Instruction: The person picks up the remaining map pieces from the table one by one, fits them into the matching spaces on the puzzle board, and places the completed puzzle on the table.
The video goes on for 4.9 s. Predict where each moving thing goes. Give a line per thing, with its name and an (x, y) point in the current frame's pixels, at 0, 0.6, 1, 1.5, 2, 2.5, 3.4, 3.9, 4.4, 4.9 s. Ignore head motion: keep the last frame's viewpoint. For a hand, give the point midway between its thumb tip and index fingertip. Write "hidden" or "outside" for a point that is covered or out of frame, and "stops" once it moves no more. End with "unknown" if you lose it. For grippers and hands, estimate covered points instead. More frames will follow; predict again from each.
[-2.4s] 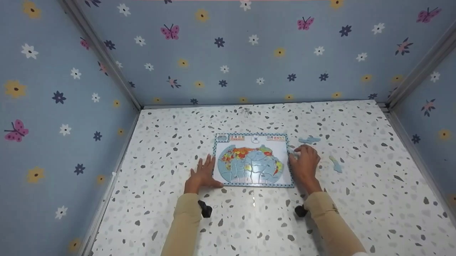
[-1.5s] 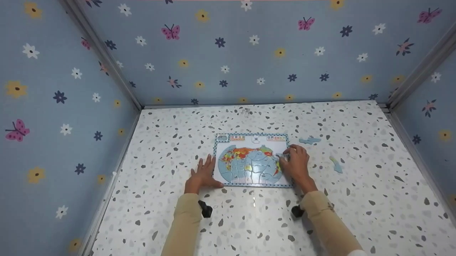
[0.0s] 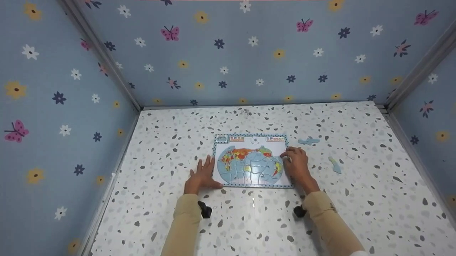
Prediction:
long blue and green puzzle piece: (335, 165) (335, 165) (335, 165) (334, 165) (334, 164) (335, 164) (334, 164) (325, 159) (315, 154) (306, 150)
right hand: (277, 155) (283, 153) (298, 151) (315, 154) (328, 158) (334, 164) (333, 166) (324, 158) (313, 154) (303, 150)

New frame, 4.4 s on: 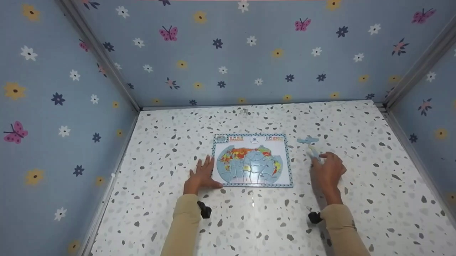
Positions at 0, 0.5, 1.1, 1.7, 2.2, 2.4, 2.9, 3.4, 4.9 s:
long blue and green puzzle piece: (314, 153) (305, 149) (294, 146) (282, 148) (273, 147) (272, 147) stops
right hand: (312, 153) (302, 149) (291, 147) (281, 147) (272, 149) (271, 149) stops

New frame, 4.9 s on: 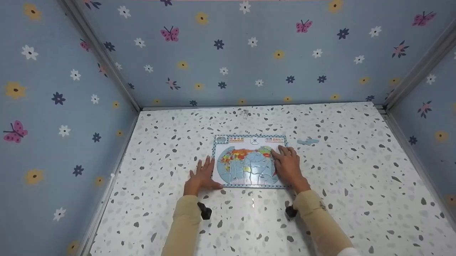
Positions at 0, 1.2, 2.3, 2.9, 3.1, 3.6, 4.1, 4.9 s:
blue puzzle piece with tab: (312, 141) (309, 142) (309, 145) (310, 147) (309, 146) (307, 144) (300, 140) (283, 139)
right hand: (268, 150) (302, 138) (309, 144) (309, 145) (309, 146) (308, 143) (299, 138) (282, 137)

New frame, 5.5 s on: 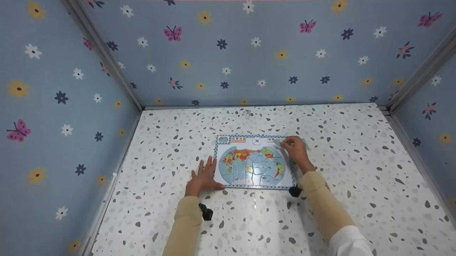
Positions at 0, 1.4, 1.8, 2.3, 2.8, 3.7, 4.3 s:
blue puzzle piece with tab: (278, 142) (258, 145) stops
right hand: (278, 140) (257, 141) (255, 142) (252, 142) (253, 144) (276, 136) (297, 138)

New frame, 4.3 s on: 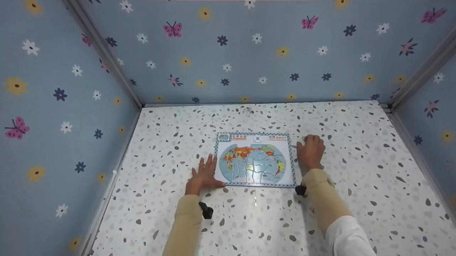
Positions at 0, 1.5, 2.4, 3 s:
narrow blue puzzle piece: hidden (284, 137) (259, 140) (247, 143)
right hand: (297, 136) (285, 132) (259, 134) (247, 140)

